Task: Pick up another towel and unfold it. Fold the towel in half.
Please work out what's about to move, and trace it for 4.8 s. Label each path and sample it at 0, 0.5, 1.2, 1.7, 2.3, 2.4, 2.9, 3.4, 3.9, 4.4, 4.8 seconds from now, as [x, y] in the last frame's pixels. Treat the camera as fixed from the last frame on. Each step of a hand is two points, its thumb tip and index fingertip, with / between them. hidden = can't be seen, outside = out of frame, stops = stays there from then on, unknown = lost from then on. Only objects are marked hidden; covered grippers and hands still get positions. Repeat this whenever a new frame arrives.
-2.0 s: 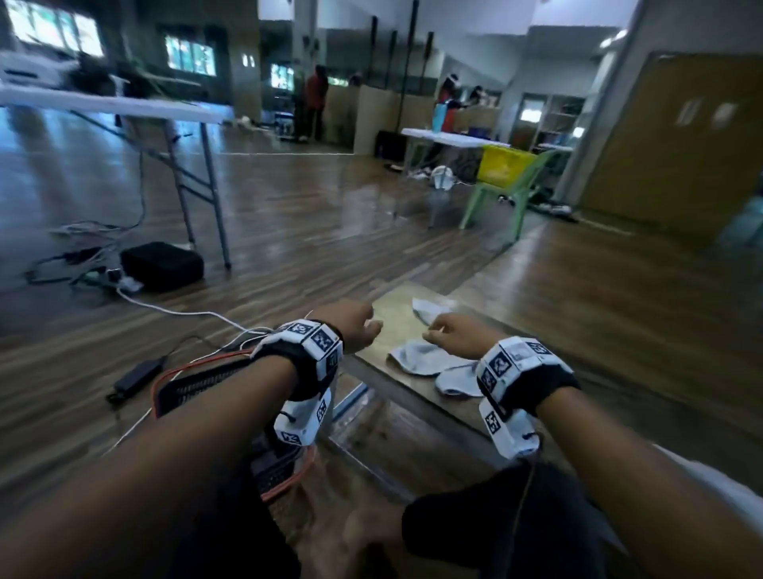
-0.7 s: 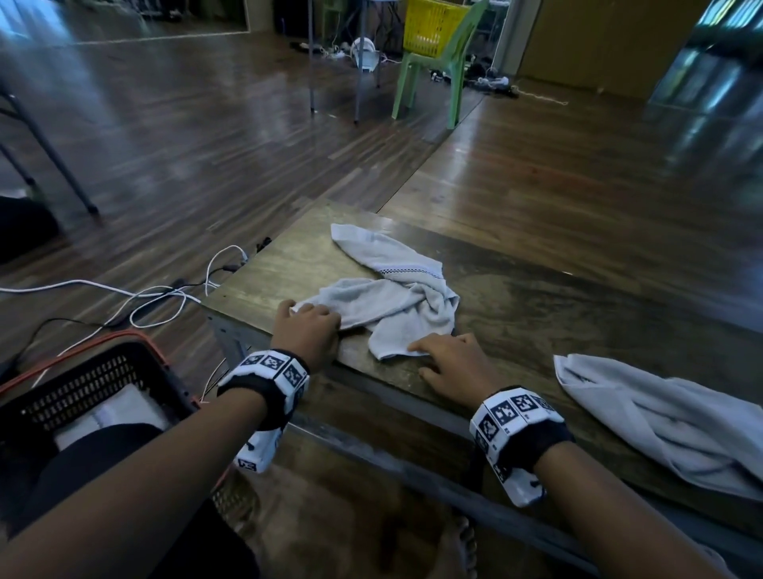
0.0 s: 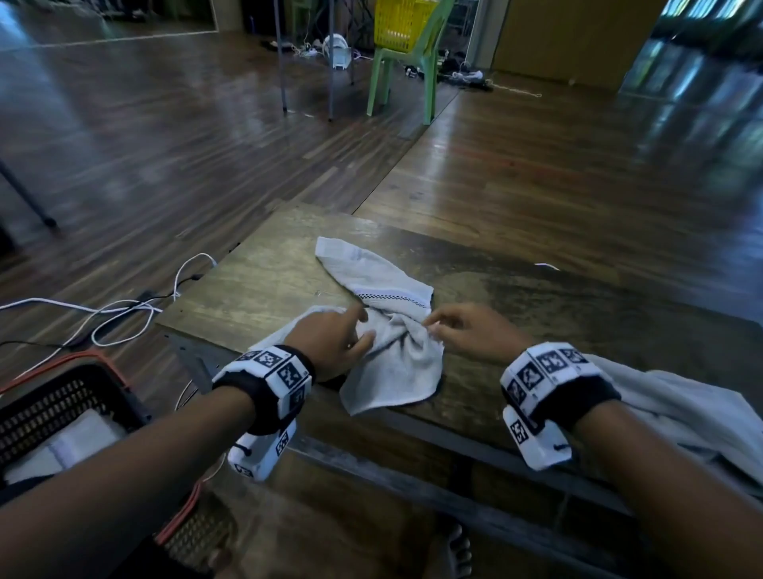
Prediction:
white towel with checkered stripe: [387, 328] [386, 317] [410, 300] hidden hidden hidden outside outside [518, 397] [475, 372] [473, 348]
left hand: [375, 331]/[367, 319] [372, 274]/[375, 253] [330, 222]/[340, 222] outside unknown
right hand: [431, 330]/[423, 328] [425, 284]/[417, 273] [472, 197]/[469, 194] outside unknown

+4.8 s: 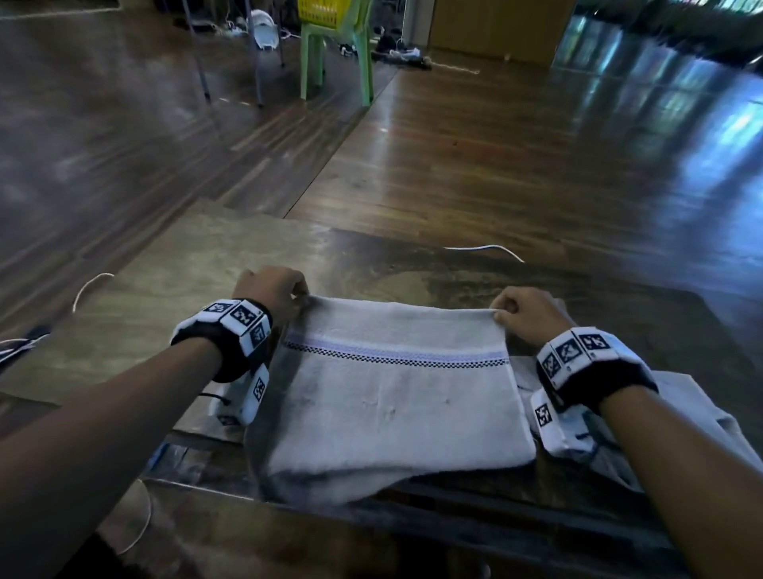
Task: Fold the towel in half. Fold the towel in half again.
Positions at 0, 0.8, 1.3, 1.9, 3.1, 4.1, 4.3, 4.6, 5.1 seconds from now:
white towel with checkered stripe: [399, 394] [393, 403] [385, 512] [382, 342] [357, 437] [354, 426] [380, 403] [383, 404] [380, 396]
left hand: [302, 294]/[304, 290] [264, 317]/[266, 310] [173, 419]/[194, 413] [70, 116]/[86, 98] [222, 384]/[224, 375] [211, 366]/[207, 359] [248, 349]/[246, 342] [271, 356]/[277, 349] [273, 329]/[274, 332]
right hand: [496, 312]/[492, 314] [517, 333]/[507, 331] [638, 494]/[631, 463] [715, 220]/[728, 206] [463, 379]/[460, 378] [482, 373]/[480, 364] [511, 363]/[501, 351] [504, 378]/[500, 370] [488, 355]/[484, 355]

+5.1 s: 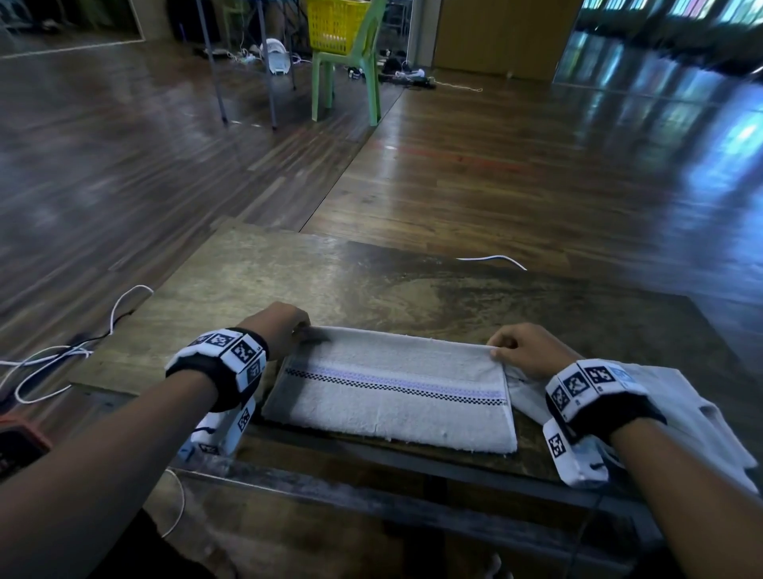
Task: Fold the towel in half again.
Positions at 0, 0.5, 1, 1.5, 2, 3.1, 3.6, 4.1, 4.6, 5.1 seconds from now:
white towel with checkered stripe: [396, 388] [400, 345] [396, 363] [394, 363] [398, 365] [323, 360] [380, 368] [376, 362] [383, 372] [413, 417]
left hand: [302, 329]/[301, 333] [290, 290]/[297, 285] [279, 388]/[290, 377] [287, 389]/[291, 385] [296, 404]/[301, 399] [277, 377]/[257, 382] [346, 372]/[341, 350] [416, 413]/[414, 398] [363, 361]/[367, 340] [376, 385]/[369, 384]
right hand: [491, 351]/[487, 351] [512, 317]/[507, 309] [519, 407]/[514, 400] [505, 401]/[493, 394] [515, 395]/[503, 392] [296, 311]/[289, 312] [387, 295]/[382, 291] [428, 337]/[428, 334] [407, 378]/[399, 379] [443, 374]/[435, 370]

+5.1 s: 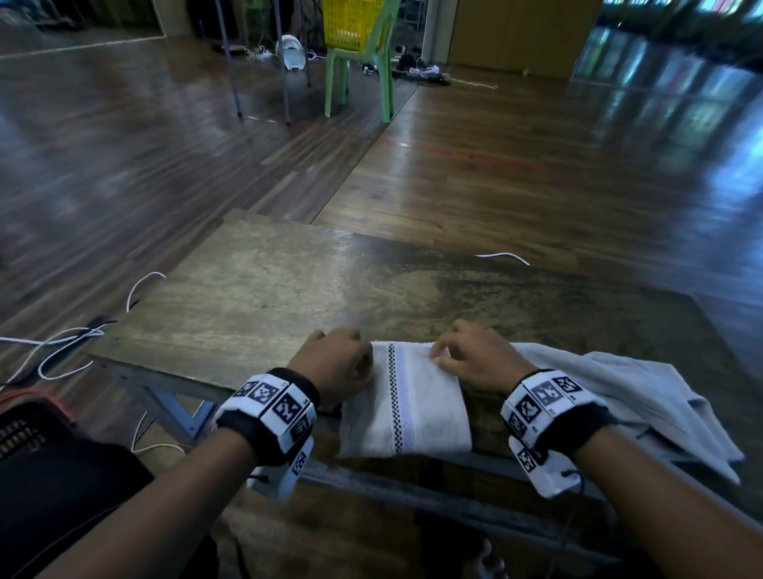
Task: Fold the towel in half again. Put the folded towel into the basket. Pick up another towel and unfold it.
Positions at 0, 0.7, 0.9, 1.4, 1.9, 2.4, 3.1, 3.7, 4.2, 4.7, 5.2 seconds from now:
white towel with checkered stripe: [405, 398] [405, 393] [407, 393] [408, 392] [403, 393] [384, 438] outside outside outside outside [14, 502]
left hand: [371, 366]/[365, 365] [361, 337]/[361, 340] [363, 337]/[367, 328] [397, 377]/[383, 339] [358, 376]/[341, 391] [337, 414]/[329, 430] outside outside outside outside outside
right hand: [436, 359]/[429, 355] [440, 340]/[439, 340] [439, 341]/[437, 330] [418, 375]/[437, 342] [443, 378]/[457, 391] [428, 424]/[427, 422] outside outside [21, 456]/[16, 462] [12, 476]/[1, 455] [18, 490]/[22, 467]

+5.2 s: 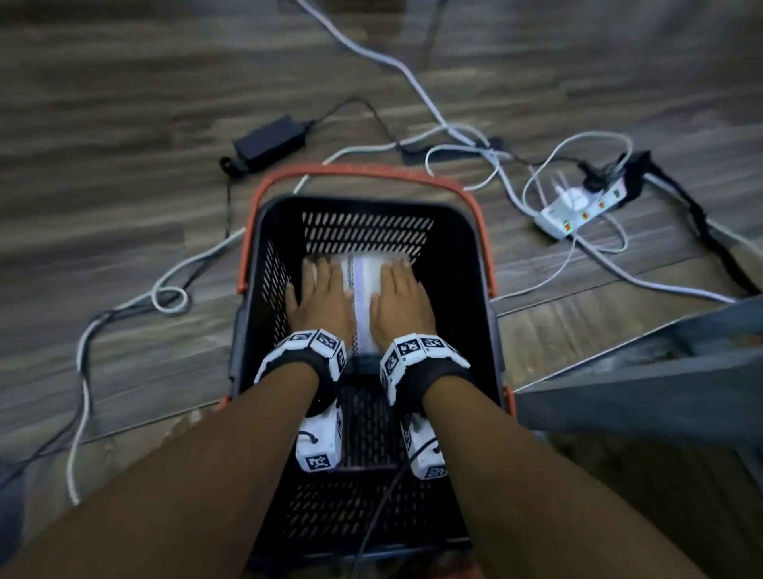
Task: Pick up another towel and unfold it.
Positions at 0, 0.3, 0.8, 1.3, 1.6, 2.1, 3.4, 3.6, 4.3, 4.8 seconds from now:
left hand: [345, 291]/[335, 260] [344, 332]/[321, 339] unknown
right hand: [377, 294]/[387, 267] [397, 389]/[412, 384] unknown

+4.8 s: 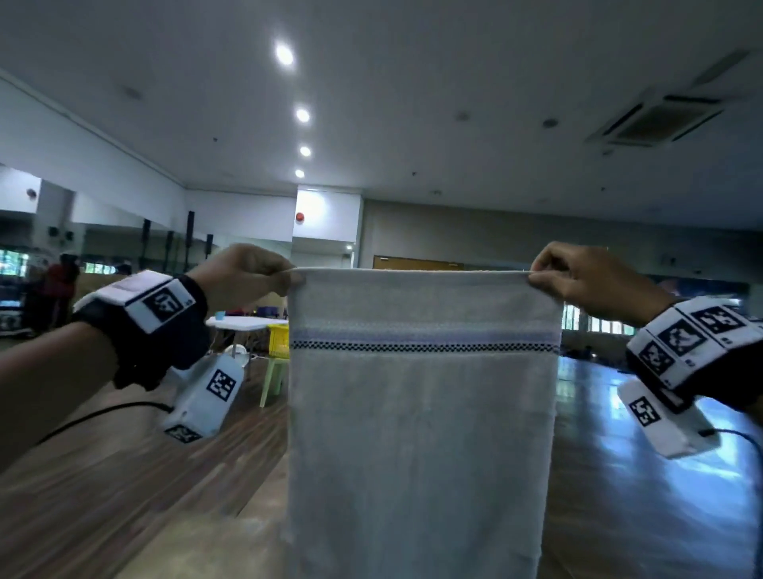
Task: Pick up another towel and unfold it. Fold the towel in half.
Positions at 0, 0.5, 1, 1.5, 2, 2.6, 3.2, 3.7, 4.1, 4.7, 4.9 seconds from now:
white towel with checkered stripe: [420, 424] [384, 366] [385, 413] [379, 430] outside outside outside outside [377, 511] outside outside
left hand: [316, 282]/[298, 292] [277, 234]/[284, 249] [308, 284]/[310, 287] [302, 328]/[300, 331] [277, 468]/[276, 475] outside/[289, 577] outside [302, 530]/[303, 528] [304, 495]/[308, 494] outside [296, 572]/[301, 576]
right hand: [525, 280]/[534, 280] [493, 256]/[492, 255] [480, 299]/[484, 303] [476, 345]/[476, 344] [449, 469]/[443, 465] outside outside [437, 536]/[435, 536] [455, 513]/[448, 505] outside outside

